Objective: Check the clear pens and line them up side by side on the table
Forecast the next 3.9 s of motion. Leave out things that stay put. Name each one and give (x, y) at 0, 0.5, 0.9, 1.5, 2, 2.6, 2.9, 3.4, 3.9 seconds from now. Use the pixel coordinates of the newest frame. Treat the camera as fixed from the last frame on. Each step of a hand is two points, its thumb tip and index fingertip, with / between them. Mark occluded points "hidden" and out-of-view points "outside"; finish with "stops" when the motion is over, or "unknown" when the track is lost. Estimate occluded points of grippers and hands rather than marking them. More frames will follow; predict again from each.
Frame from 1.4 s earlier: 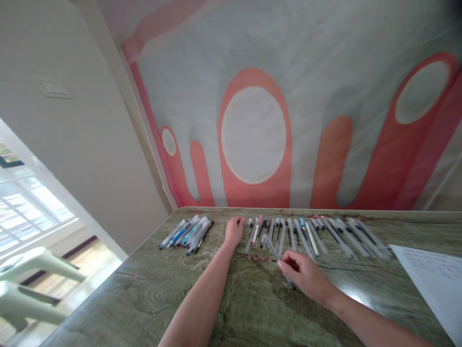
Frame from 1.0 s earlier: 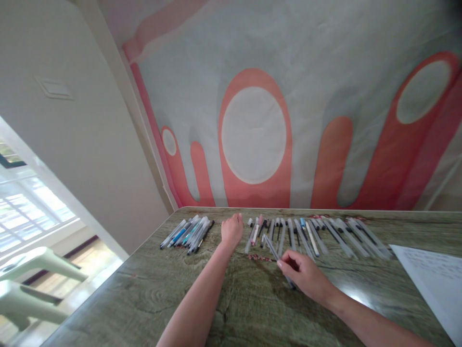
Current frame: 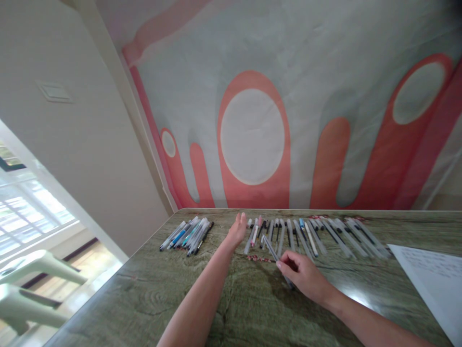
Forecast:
clear pen barrel: (278, 261) (278, 262) (278, 262) (278, 262) (277, 262) (278, 263) (277, 262) (279, 260) (278, 249)
right hand: (280, 263)/(284, 272) (279, 264)/(284, 272) (279, 263)/(283, 271) (279, 264)/(284, 272) (279, 264)/(284, 273) (279, 266)/(284, 274) (279, 264)/(283, 273) (281, 261)/(284, 273) (285, 257)/(280, 256)

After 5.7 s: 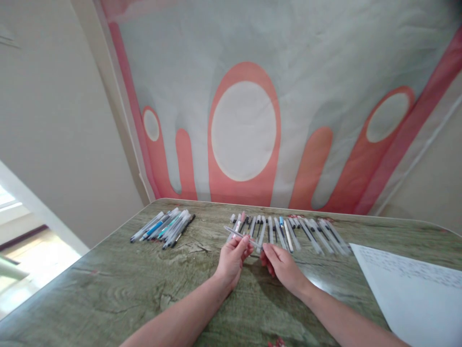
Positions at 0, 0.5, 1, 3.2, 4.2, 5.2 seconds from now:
clear pen barrel: (242, 237) (241, 237) (241, 237) (213, 214) (220, 237) (223, 234)
left hand: (247, 239)/(249, 242) (246, 239)/(247, 246) (245, 238)/(246, 244) (216, 219)/(216, 216) (225, 234)/(223, 233) (230, 226)/(227, 218)
right hand: (267, 245)/(263, 259) (262, 249)/(262, 255) (262, 249)/(261, 255) (259, 258)/(258, 265) (258, 258)/(257, 265) (260, 253)/(259, 260)

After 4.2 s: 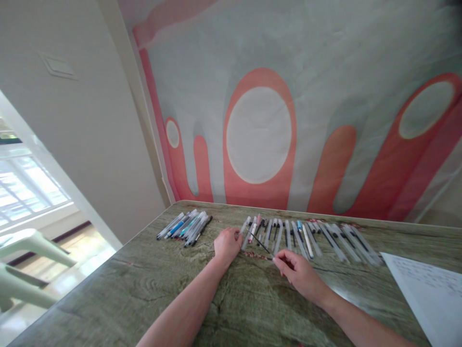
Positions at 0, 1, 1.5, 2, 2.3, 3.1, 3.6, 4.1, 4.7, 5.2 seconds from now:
thin black ink refill: (262, 245) (267, 242) (257, 229) (242, 231) (243, 231) stops
left hand: (242, 235)/(240, 234) (247, 227)/(244, 220) (262, 235)/(266, 236) (243, 231)/(242, 228) (244, 232)/(244, 230) (281, 264)/(288, 262) (250, 233)/(250, 233) (243, 232)/(242, 233) (225, 224)/(227, 222) (202, 225)/(201, 221)
right hand: (276, 260)/(275, 267) (278, 256)/(277, 262) (277, 257)/(276, 266) (277, 257)/(274, 263) (277, 257)/(274, 263) (281, 253)/(276, 244) (285, 250)/(276, 251) (284, 252)/(276, 257) stops

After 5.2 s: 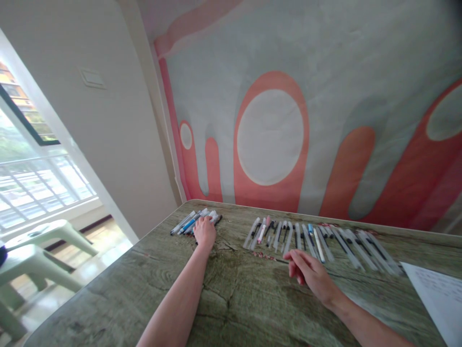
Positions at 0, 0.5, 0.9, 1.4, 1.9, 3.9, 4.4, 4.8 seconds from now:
clear pen with dark tip: hidden hidden hidden hidden hidden (291, 265) (308, 289) (306, 282)
left hand: (212, 223)/(211, 219) (215, 224)/(211, 223) (215, 224)/(211, 225) (215, 225)/(208, 228) (211, 225)/(208, 229) (289, 246)/(292, 248) (289, 248)/(298, 251) (287, 246)/(296, 250)
right hand: (293, 253)/(285, 259) (294, 254)/(286, 260) (294, 253)/(286, 260) (294, 253)/(286, 261) (293, 253)/(286, 260) (298, 245)/(294, 255) (294, 252)/(289, 260) (293, 253)/(290, 262)

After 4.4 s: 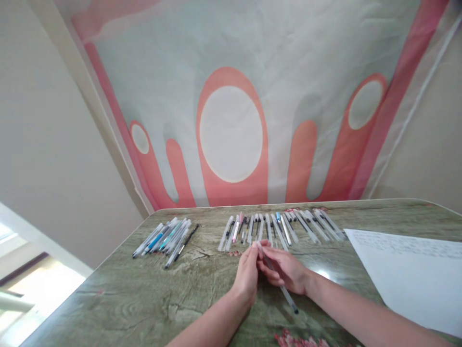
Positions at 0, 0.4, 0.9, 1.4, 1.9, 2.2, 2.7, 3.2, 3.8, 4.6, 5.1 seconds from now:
left hand: (258, 245)/(268, 245) (256, 244)/(266, 244) (255, 245)/(266, 245) (254, 244)/(265, 251) (221, 216)/(225, 215) (223, 219)/(222, 214) (226, 220)/(227, 221) (227, 220)/(228, 222) (246, 233)/(247, 236) (254, 245)/(255, 250) (252, 242)/(252, 247)
right hand: (264, 247)/(260, 257) (263, 248)/(261, 258) (263, 249)/(260, 257) (261, 252)/(262, 261) (260, 254)/(258, 262) (260, 255)/(257, 263) (261, 254)/(256, 265) (261, 252)/(255, 265) (263, 249)/(258, 254) (261, 254)/(260, 258) (260, 252)/(257, 258)

